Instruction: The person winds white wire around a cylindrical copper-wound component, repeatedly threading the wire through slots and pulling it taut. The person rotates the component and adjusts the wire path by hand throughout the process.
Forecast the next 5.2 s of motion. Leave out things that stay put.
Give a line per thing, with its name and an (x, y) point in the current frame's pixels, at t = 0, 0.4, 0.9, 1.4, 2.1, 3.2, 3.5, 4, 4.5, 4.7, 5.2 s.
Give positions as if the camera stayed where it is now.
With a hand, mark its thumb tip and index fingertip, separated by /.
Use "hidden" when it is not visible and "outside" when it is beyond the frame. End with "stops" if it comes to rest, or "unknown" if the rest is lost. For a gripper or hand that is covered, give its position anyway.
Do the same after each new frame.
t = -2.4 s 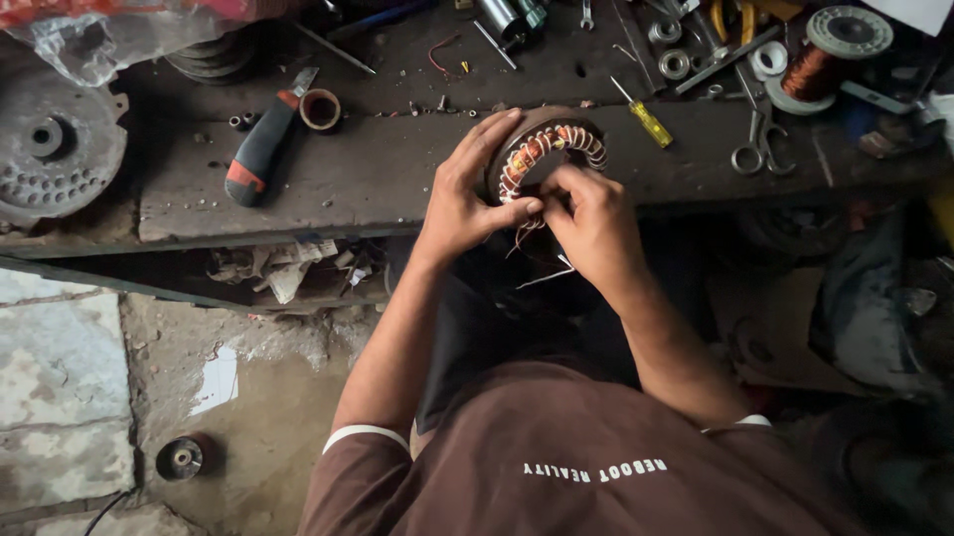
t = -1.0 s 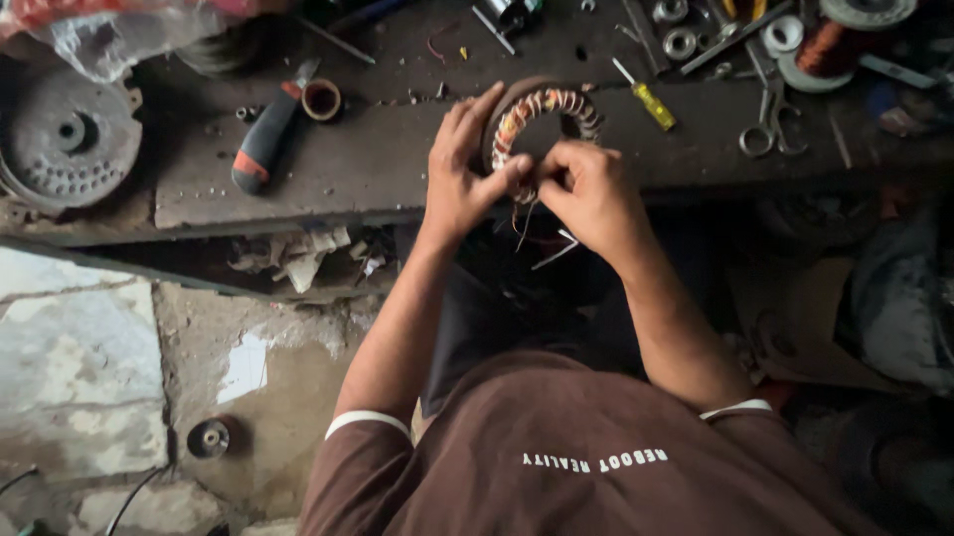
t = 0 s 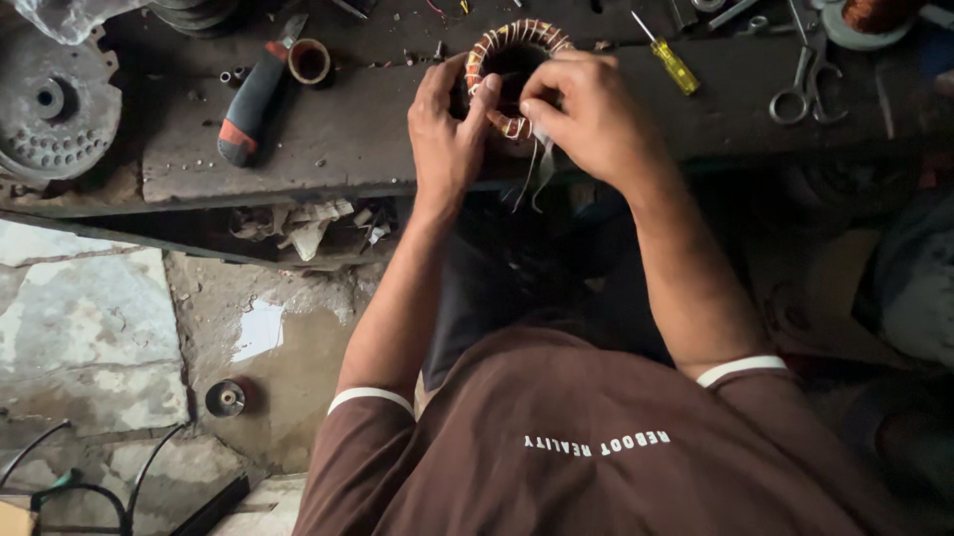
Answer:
copper-wound cylindrical stator: (519, 74) (519, 76) (512, 71) (518, 69) (522, 73) (522, 73) (530, 73) (535, 79) (536, 77) (534, 85) (540, 99)
white lacing wire: (535, 164) (541, 163) (530, 160) (519, 155) (505, 142) (512, 153) (528, 136) (532, 149) (535, 142) (536, 152) (540, 165)
left hand: (494, 79)/(474, 54) (492, 80)/(468, 47) (509, 116)/(514, 92) (504, 92)/(492, 81) (504, 79)/(515, 43) (531, 68)/(526, 55) (527, 92)/(536, 72) (529, 96)/(553, 86) (521, 98)/(553, 84) (549, 104)/(560, 87) (569, 87)/(564, 59)
right hand: (522, 104)/(529, 94) (511, 103)/(530, 101) (545, 132)/(558, 126) (542, 136)/(558, 134) (540, 140)/(551, 130) (549, 126)/(557, 122) (557, 120)/(562, 120) (550, 137)/(557, 133) (554, 136)/(557, 135) (570, 137)/(569, 135) (623, 143)/(615, 138)

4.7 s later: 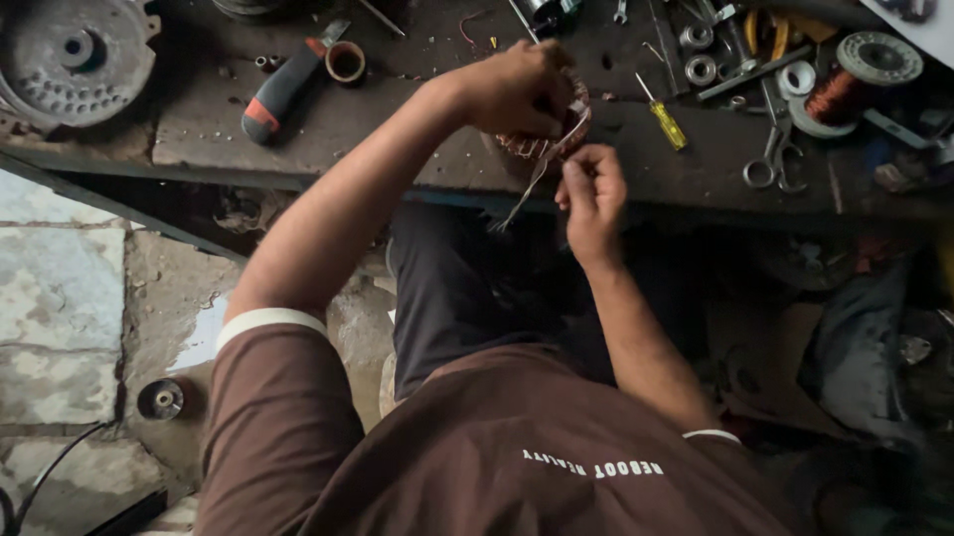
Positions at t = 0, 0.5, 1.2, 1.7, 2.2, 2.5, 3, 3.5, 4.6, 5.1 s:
copper-wound cylindrical stator: (543, 116) (550, 125) (534, 111) (540, 115) (530, 120) (530, 120) (505, 107) (533, 128) stops
white lacing wire: (538, 173) (543, 182) (526, 192) (575, 204) (606, 265) (582, 271) (568, 204) (615, 265) (614, 191) (578, 256)
left hand: (554, 133)/(566, 121) (578, 118)/(577, 93) (550, 149)/(539, 139) (537, 132)/(530, 126) (505, 184)/(496, 186) (535, 176)/(523, 173) (519, 177)/(511, 155) (443, 104)/(437, 110) (505, 169)/(470, 142) (509, 172)/(474, 138)
right hand: (571, 163)/(569, 162) (616, 173)/(609, 169) (631, 249)/(625, 246) (735, 286)/(735, 296) (836, 435)/(824, 445) (643, 274)/(646, 256) (610, 265)/(595, 273) (720, 330)/(713, 367) (662, 313)/(634, 234) (630, 283)/(644, 281)

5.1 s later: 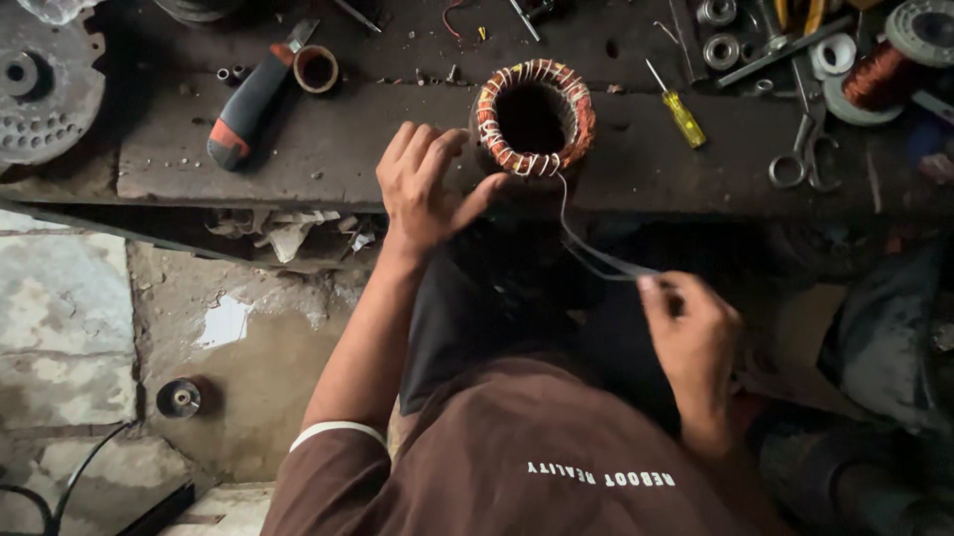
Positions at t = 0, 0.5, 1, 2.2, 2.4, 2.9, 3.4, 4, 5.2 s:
white lacing wire: (584, 250) (605, 244) (591, 251) (552, 228) (574, 236) (556, 221) (554, 262) (600, 298) (526, 212)
left hand: (505, 171)/(462, 135) (493, 162)/(456, 137) (500, 161)/(467, 140) (533, 190)/(511, 113) (534, 193)/(506, 120) (530, 189)/(502, 95) (564, 333)/(554, 274) (483, 249)/(497, 262) (403, 161)/(392, 177)
right hand: (643, 280)/(657, 276) (768, 345)/(744, 218) (605, 349)/(589, 341) (528, 301)/(553, 296) (561, 280)/(598, 305) (525, 289)/(544, 284) (556, 370)/(554, 339) (803, 271)/(775, 267) (663, 296)/(640, 251)

